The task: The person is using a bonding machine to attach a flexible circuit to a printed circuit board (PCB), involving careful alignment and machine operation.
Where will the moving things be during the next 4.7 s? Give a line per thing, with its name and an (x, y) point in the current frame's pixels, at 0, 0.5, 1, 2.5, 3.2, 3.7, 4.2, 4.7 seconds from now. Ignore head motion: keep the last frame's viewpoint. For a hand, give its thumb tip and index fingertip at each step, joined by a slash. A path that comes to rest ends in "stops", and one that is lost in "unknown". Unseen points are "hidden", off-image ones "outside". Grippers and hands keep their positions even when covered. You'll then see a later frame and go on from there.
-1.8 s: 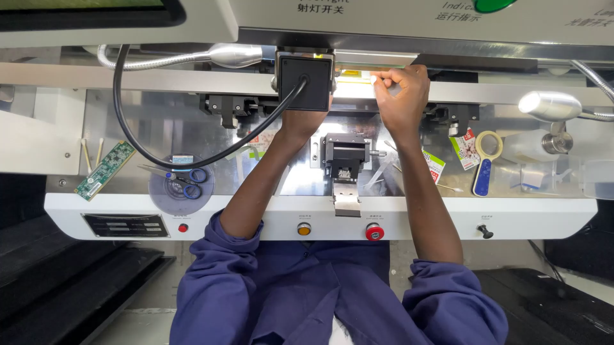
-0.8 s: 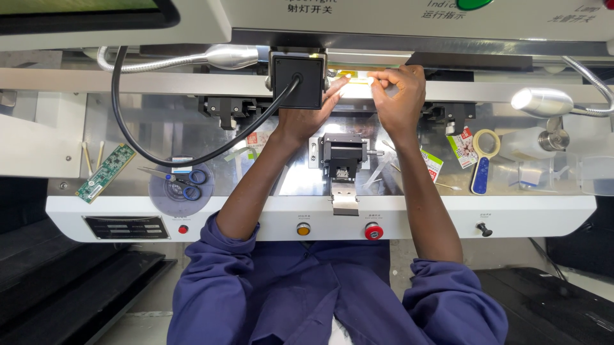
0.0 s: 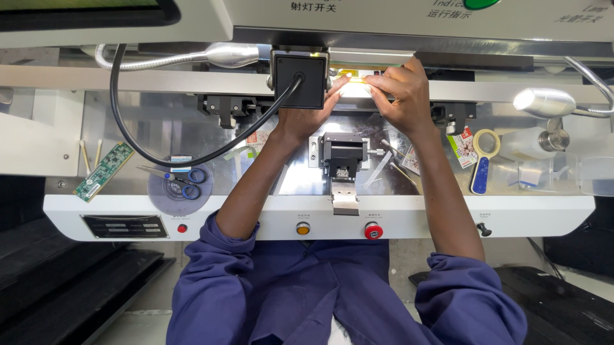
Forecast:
right hand: (373, 83)/(365, 81) (373, 82)/(365, 81) (373, 82)/(365, 80) (378, 85)/(365, 81) (379, 84)/(369, 82) (392, 81)/(381, 79) (377, 84)/(367, 81) (382, 85)/(375, 83)

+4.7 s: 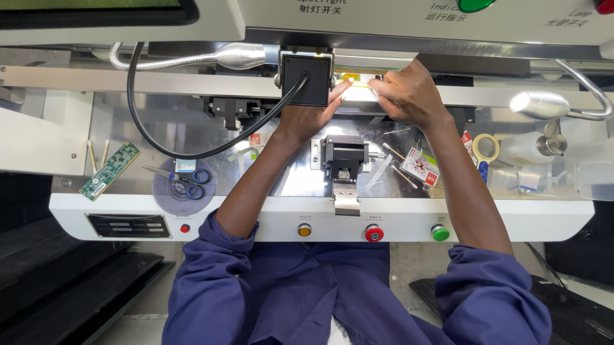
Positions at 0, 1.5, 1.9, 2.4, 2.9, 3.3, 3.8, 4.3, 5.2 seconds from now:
left hand: (340, 95)/(348, 81) (339, 95)/(348, 80) (339, 95)/(347, 80) (339, 94)/(353, 80) (337, 96)/(352, 80) (314, 87)/(316, 74) (313, 92)/(320, 82) (309, 92)/(309, 88) (311, 90)/(308, 88)
right hand: (383, 89)/(376, 87) (383, 85)/(369, 83) (385, 85)/(378, 84) (366, 94)/(361, 91) (362, 94)/(353, 85) stops

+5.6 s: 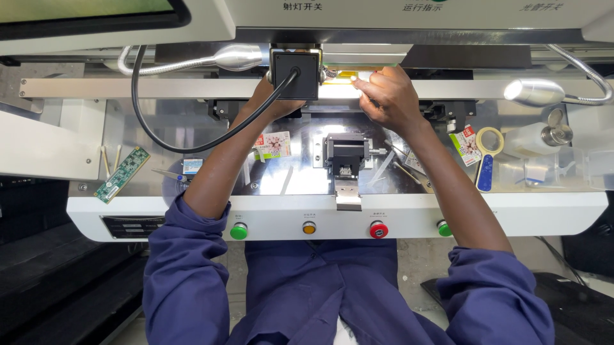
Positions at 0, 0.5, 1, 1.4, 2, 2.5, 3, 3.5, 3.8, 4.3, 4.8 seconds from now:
left hand: (312, 89)/(308, 89) (313, 87)/(308, 87) (313, 86)/(307, 88) (315, 85)/(306, 89) (312, 83)/(303, 89) (311, 80)/(301, 89) (315, 78)/(304, 89) (324, 74)/(310, 82) (325, 69)/(311, 80) (320, 70)/(317, 78) (308, 99)/(306, 103)

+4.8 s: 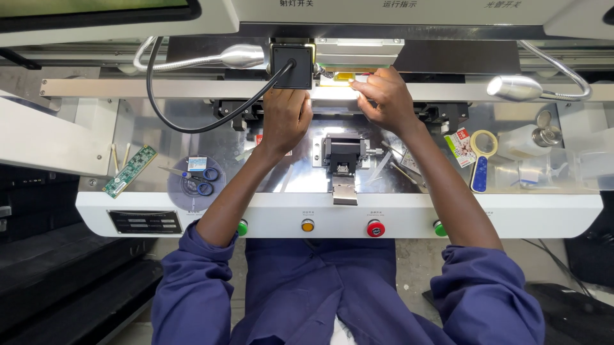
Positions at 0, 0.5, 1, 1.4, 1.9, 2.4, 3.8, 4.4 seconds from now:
left hand: (308, 101)/(306, 105) (315, 199)/(309, 203) (303, 230)/(301, 229) (307, 231)/(301, 226) (303, 223)/(300, 232) (306, 229)/(303, 230) (305, 232)/(301, 234) (305, 236)/(303, 237)
right hand: (359, 93)/(350, 86) (374, 102)/(365, 95) (399, 176)/(392, 165) (397, 198)/(388, 187) (395, 191)/(388, 181) (406, 173)/(398, 161) (372, 33)/outside (398, 60)/(434, 65)

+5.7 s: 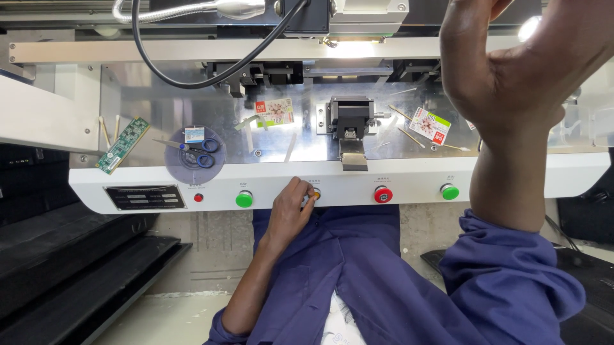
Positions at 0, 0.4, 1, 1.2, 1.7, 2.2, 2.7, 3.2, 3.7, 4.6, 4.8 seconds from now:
left hand: (312, 196)/(311, 196) (312, 195)/(311, 195) (311, 195)/(307, 196) (311, 195)/(308, 195) (310, 192)/(308, 192) (314, 196)/(307, 191) (313, 192)/(308, 186) (316, 192)/(310, 187) (315, 191)/(310, 183) (317, 186)/(312, 178) (318, 185)/(312, 178)

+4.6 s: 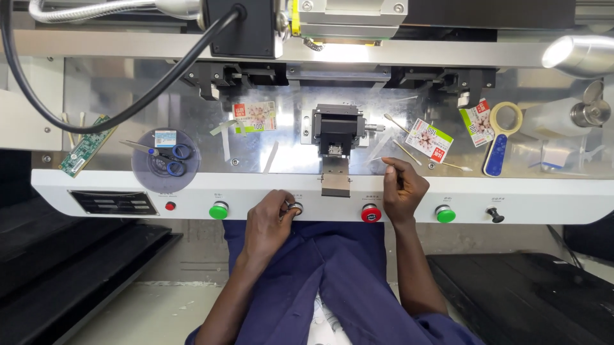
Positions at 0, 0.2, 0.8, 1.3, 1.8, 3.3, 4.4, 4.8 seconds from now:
left hand: (298, 209)/(292, 201) (298, 208)/(292, 201) (300, 210)/(294, 203) (299, 212)/(293, 204) (297, 215)/(292, 205) (327, 37)/(315, 14) (328, 31)/(316, 20) (332, 26)/(318, 20)
right hand: (393, 166)/(382, 159) (391, 166)/(381, 159) (391, 167)/(380, 160) (390, 168)/(380, 161) (391, 168)/(380, 162) (369, 41)/(386, 57) (371, 32)/(388, 50) (373, 36)/(377, 36)

